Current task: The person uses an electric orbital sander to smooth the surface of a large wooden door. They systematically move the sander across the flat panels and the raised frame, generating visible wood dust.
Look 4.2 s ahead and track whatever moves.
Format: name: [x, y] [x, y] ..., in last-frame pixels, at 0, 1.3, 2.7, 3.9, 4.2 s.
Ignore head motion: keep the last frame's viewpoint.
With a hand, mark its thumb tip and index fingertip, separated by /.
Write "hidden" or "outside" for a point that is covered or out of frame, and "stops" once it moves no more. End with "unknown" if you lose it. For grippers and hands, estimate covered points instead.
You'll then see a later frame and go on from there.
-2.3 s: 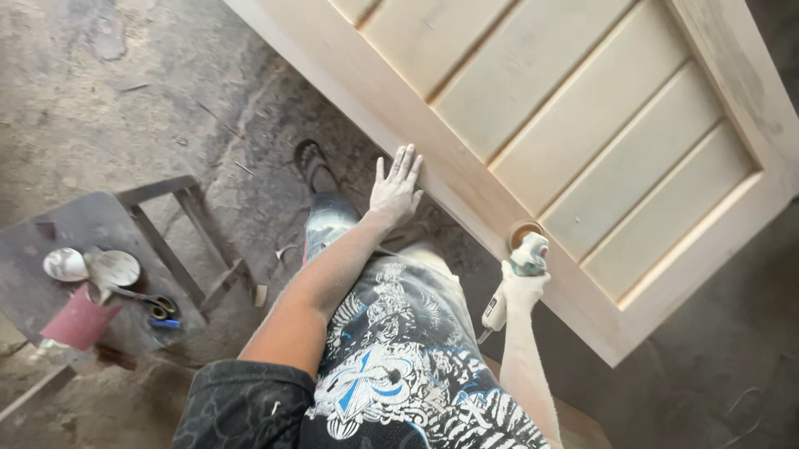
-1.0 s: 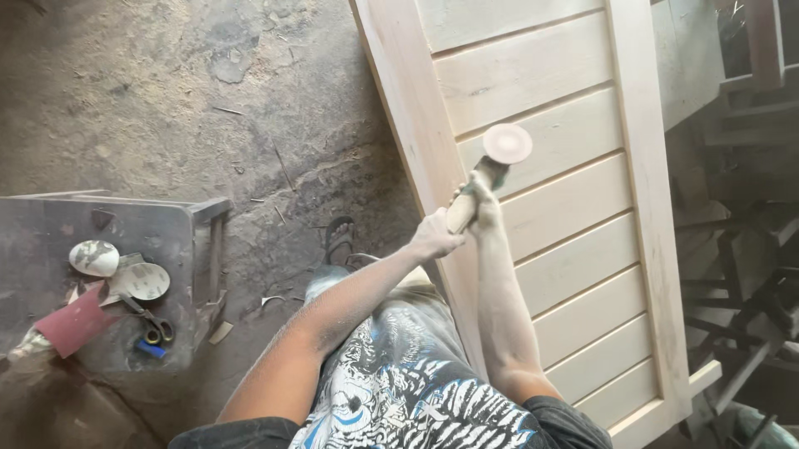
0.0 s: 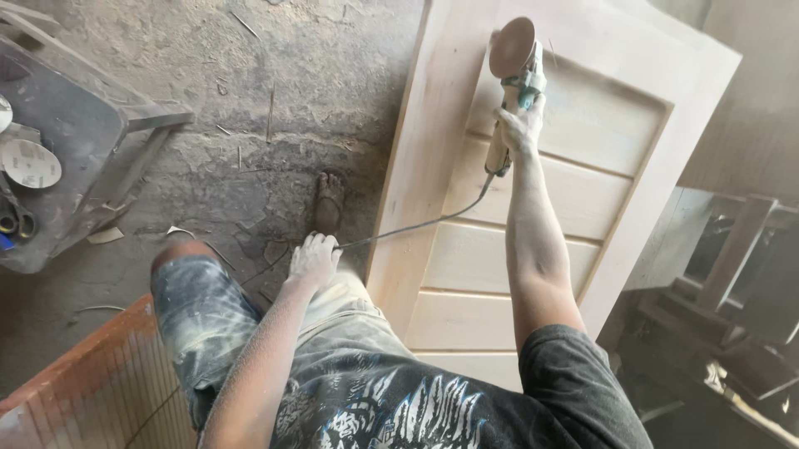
electric disc sander: [516, 94] [499, 114] [467, 235] [443, 322] [435, 344]
black power cord: [368, 239] [358, 253] [335, 315] [328, 398] [324, 423]
left hand: [341, 251]/[335, 247] [331, 260]/[328, 254] [317, 314]/[315, 304] [313, 394]/[314, 383] [310, 421]/[311, 411]
right hand: [499, 112]/[527, 95] [485, 139]/[517, 118] [450, 257]/[479, 241] [426, 342]/[452, 330] [419, 362]/[443, 351]

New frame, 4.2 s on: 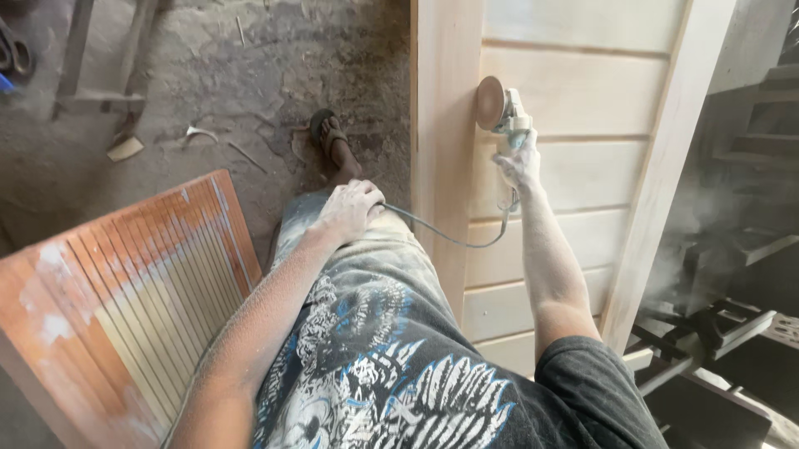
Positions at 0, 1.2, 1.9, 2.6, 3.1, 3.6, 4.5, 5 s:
electric disc sander: [509, 125] [498, 259] [493, 318] [488, 359] [484, 394] [481, 411] outside outside
black power cord: [399, 212] [415, 346] [412, 412] [415, 444] outside outside [421, 413] [444, 376]
left hand: [382, 208]/[381, 203] [405, 344]/[401, 336] [402, 411]/[401, 402] [406, 444]/[404, 433] outside outside [409, 388]/[428, 379] [438, 351]/[454, 343]
right hand: [494, 156]/[521, 134] [485, 282]/[509, 262] [482, 341]/[504, 323] [477, 381]/[499, 362] [476, 410]/[499, 388] [475, 433]/[495, 414] outside/[517, 448] [493, 446]/[509, 433]

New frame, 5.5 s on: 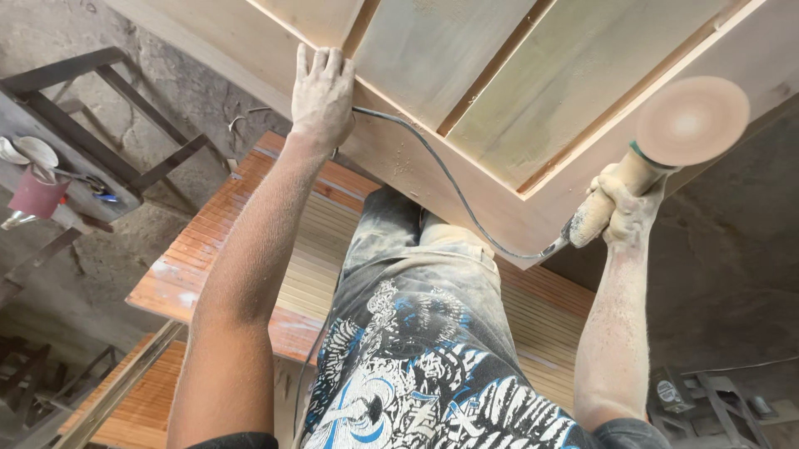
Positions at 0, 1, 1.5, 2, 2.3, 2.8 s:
electric disc sander: [649, 162] [421, 60] [404, 62] [481, 83] [604, 113] [780, 283]
black power cord: [397, 121] [428, 246] [421, 260] [407, 264] [400, 269] [434, 299]
left hand: [337, 101]/[344, 66] [400, 240]/[405, 221] [396, 261]/[400, 248] [386, 267]/[387, 264] [372, 263]/[369, 267] [350, 264]/[360, 259]
right hand: [591, 184]/[636, 145] [433, 99]/[434, 28] [423, 103]/[413, 31] [491, 128]/[489, 60] [587, 169]/[630, 95] [725, 286]/[775, 255]

